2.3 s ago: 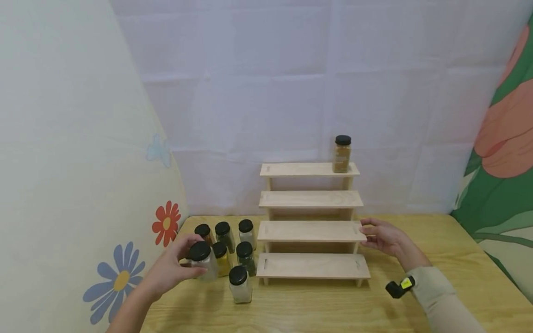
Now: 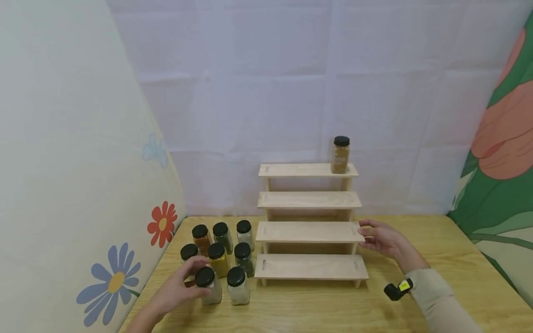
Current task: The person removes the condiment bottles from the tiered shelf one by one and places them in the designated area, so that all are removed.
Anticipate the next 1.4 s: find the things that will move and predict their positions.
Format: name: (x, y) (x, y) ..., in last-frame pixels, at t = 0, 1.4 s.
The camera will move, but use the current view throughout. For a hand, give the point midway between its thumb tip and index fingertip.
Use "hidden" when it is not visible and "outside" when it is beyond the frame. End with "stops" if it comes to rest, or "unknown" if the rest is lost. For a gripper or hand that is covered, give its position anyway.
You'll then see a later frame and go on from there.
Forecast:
left hand: (196, 270) (271, 167)

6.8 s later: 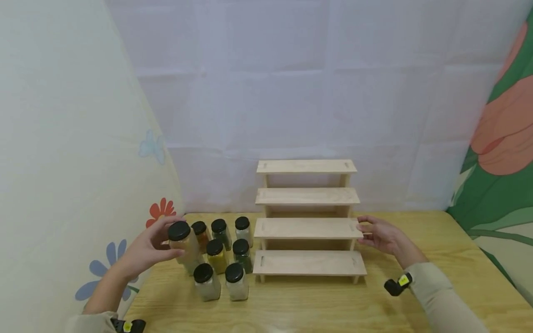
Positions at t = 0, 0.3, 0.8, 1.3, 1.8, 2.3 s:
black-lidded jar of brown spice: (184, 242) (179, 251) (171, 262) (175, 272) (180, 278) (181, 282)
left hand: (169, 233) (165, 241) (158, 254) (161, 264) (166, 270) (168, 273)

